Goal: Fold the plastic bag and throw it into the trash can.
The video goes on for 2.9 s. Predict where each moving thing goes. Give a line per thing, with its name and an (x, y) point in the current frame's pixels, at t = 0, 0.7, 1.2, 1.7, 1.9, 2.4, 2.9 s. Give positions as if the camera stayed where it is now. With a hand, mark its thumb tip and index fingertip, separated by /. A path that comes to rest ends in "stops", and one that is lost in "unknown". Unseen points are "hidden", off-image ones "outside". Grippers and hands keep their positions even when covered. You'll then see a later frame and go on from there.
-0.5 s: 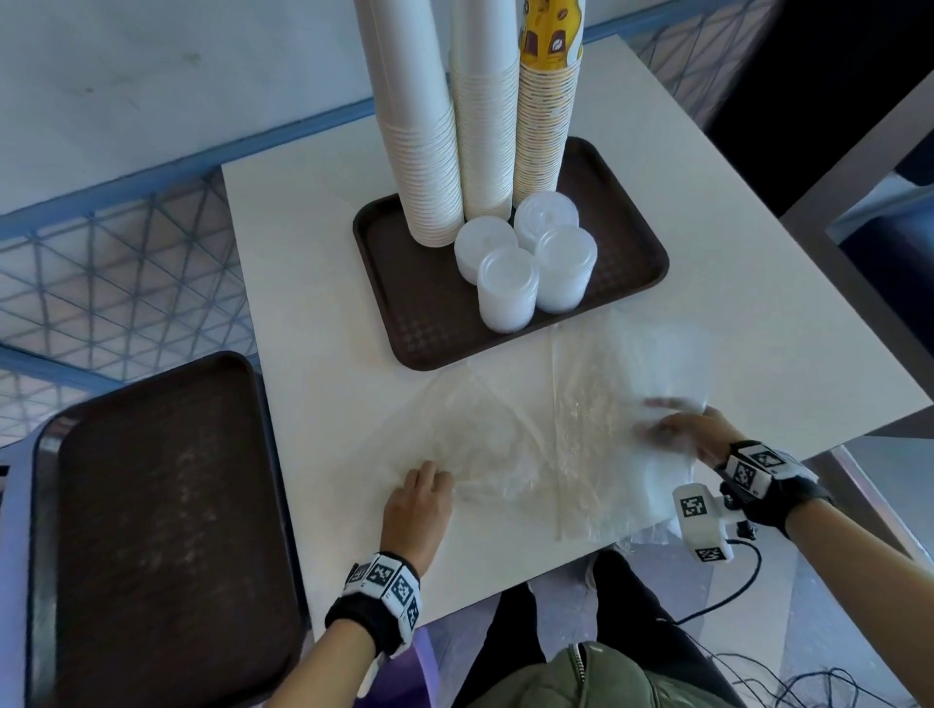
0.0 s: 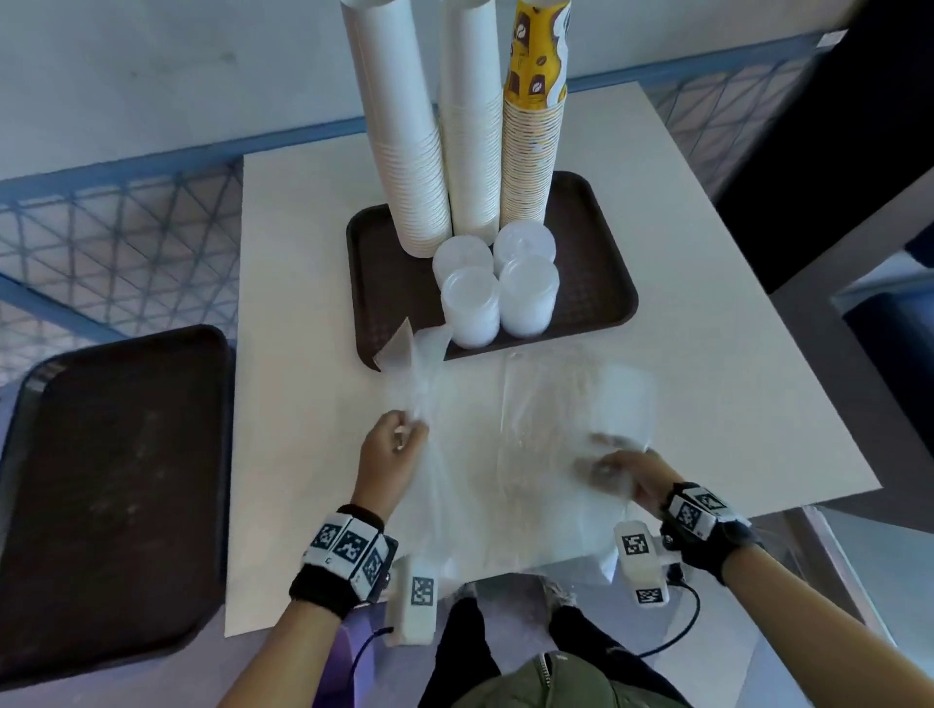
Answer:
clear plastic bag: (572, 453) (588, 433) (539, 445) (291, 663) outside outside outside
left hand: (422, 420)/(420, 433) (615, 465)/(605, 446) (434, 491)/(386, 486) (280, 703)/(283, 676) outside outside outside
right hand: (602, 469)/(587, 442) (601, 414)/(597, 432) (529, 424)/(502, 399) (291, 623)/(271, 630) (272, 678)/(259, 704) outside outside

